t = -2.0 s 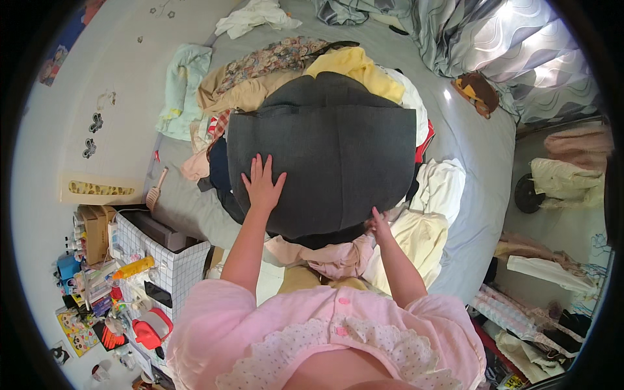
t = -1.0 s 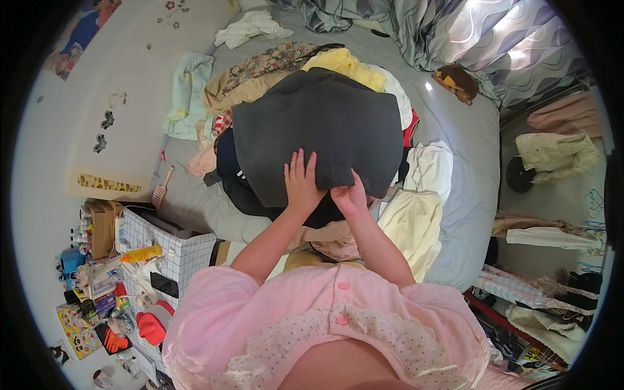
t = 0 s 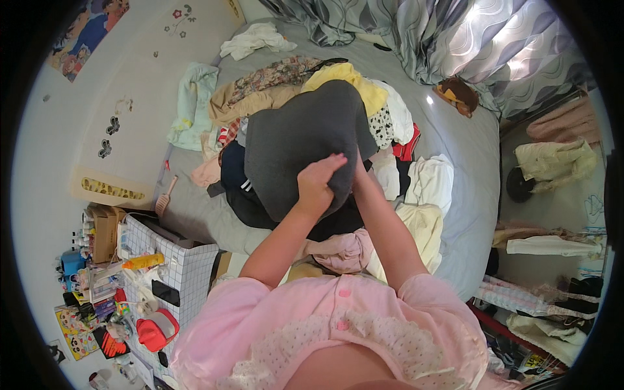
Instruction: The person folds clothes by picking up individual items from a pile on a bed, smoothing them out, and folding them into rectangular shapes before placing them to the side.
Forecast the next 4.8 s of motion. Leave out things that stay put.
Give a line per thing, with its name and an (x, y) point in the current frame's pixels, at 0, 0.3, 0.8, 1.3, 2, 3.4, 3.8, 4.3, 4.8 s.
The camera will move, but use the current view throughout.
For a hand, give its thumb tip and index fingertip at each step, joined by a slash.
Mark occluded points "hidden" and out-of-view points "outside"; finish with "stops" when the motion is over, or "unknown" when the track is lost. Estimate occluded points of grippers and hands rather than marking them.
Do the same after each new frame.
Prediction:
dark gray garment: (304, 146) (290, 128) (298, 160) (304, 160) (313, 162) (469, 251) (476, 242) (484, 189) (473, 184)
left hand: (336, 173)/(343, 160) (361, 195)/(371, 184) (332, 214)/(343, 207) (293, 177)/(288, 161) (287, 174)/(275, 180) (457, 249)/(452, 255) (467, 236)/(462, 242) (477, 180)/(475, 188) (459, 186)/(442, 183)
right hand: (348, 134)/(324, 139) (366, 136)/(347, 138) (353, 156)/(349, 158) (338, 165)/(341, 160) (356, 165)/(351, 169) (488, 258)/(476, 257) (494, 246)/(481, 245) (504, 190)/(492, 191) (470, 209)/(481, 202)

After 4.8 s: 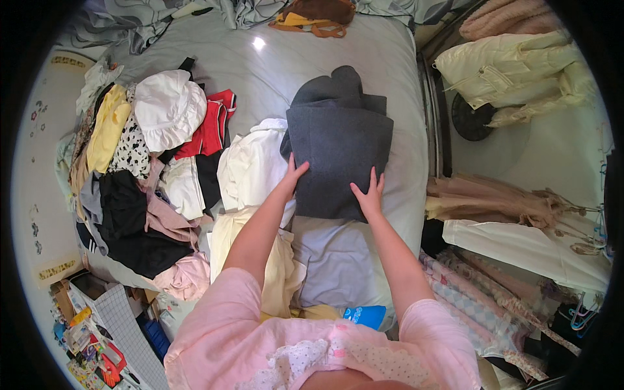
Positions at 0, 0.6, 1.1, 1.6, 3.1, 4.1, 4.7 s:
dark gray garment: (338, 148) (346, 147) (317, 178) stops
gray sweater with white bows: (92, 200) (92, 200) (92, 200) (92, 200) (115, 181) (80, 250) (70, 290)
left hand: (306, 161)/(292, 158) (312, 181)/(304, 172) (243, 219)/(240, 205) (172, 279)/(169, 266) (117, 212)/(116, 208) (69, 236)/(86, 229) unknown
right hand: (351, 187)/(375, 168) (335, 194)/(341, 167) (307, 235)/(316, 208) (223, 282)/(220, 256) (151, 257)/(150, 244) (54, 298)/(48, 280) (99, 308)/(88, 290)

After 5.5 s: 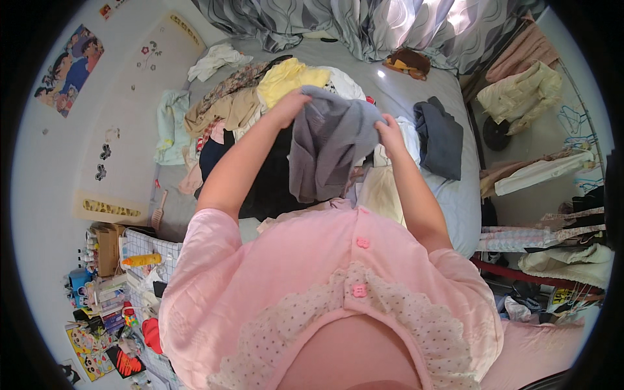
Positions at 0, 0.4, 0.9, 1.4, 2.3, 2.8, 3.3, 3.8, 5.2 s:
gray sweater with white bows: (330, 138) (319, 148) (323, 143) (344, 106) (347, 112) (344, 102) (346, 133) (339, 140) (334, 151)
left hand: (312, 100)/(320, 95) (329, 119)/(335, 116) (318, 86)/(324, 76) (285, 79)/(284, 70) (262, 72)/(260, 65) (252, 57)/(246, 53) (272, 94)/(270, 92) (284, 100)/(280, 102) (293, 123)/(292, 121)
right hand: (374, 123)/(374, 118) (363, 121)/(363, 101) (351, 129)/(354, 120) (407, 85)/(411, 82) (439, 108)/(441, 103) (449, 89)/(450, 86) (443, 121)/(440, 115) (421, 125)/(413, 120) (393, 141)/(390, 135)

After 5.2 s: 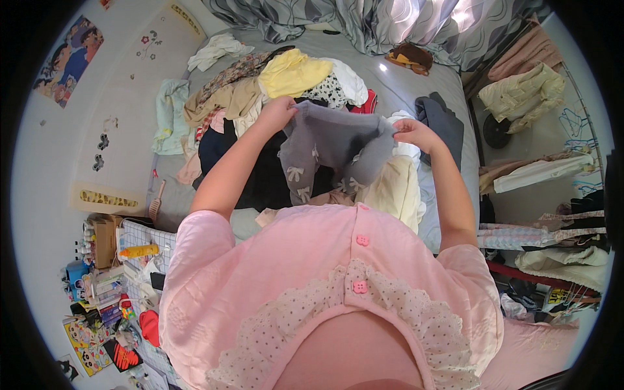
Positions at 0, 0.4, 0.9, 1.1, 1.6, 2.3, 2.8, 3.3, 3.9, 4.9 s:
gray sweater with white bows: (336, 141) (318, 156) (326, 144) (324, 142) (335, 126) (351, 100) (344, 131) (307, 142) (293, 125) (293, 133)
left hand: (295, 113)/(294, 111) (305, 110)/(302, 107) (325, 99)/(323, 93) (299, 102)/(297, 97) (289, 85)/(287, 82) (286, 64)/(277, 57) (254, 101)/(246, 95) (240, 109)/(233, 105) (254, 95)/(248, 95) (266, 134)/(262, 126)
right hand: (395, 134)/(393, 128) (386, 143)/(385, 140) (347, 152)/(348, 144) (375, 145)/(374, 138) (395, 121)/(391, 115) (421, 76)/(424, 74) (439, 120)/(447, 114) (368, 111)/(371, 103) (309, 85)/(311, 81) (331, 124)/(329, 124)

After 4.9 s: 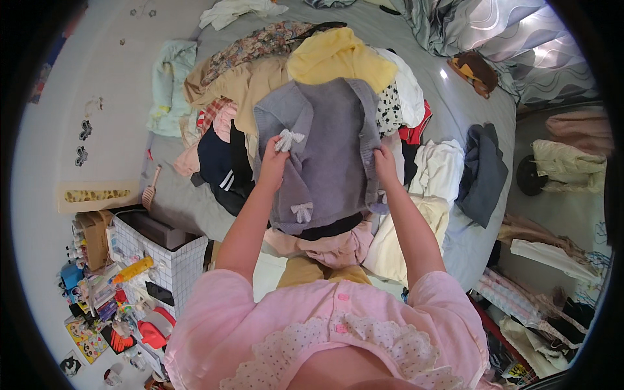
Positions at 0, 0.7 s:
left hand: (288, 153)/(284, 137) (312, 143)/(301, 135)
right hand: (375, 150)/(371, 146) (352, 142)/(353, 134)

